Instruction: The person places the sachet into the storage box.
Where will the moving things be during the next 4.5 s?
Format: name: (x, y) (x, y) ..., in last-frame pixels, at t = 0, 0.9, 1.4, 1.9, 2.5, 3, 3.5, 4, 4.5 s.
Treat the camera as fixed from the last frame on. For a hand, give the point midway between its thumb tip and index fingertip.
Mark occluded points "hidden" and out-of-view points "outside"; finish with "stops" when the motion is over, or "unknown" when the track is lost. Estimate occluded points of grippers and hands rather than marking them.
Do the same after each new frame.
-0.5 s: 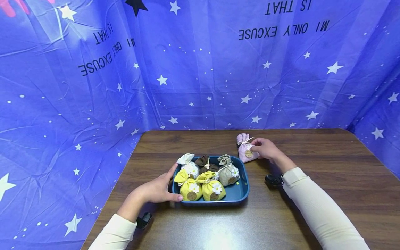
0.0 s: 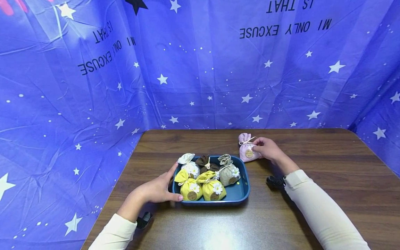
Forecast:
pink sachet: (248, 149) (249, 148) (251, 148) (252, 148) (252, 147) (251, 147) (250, 148) (246, 152) (243, 157)

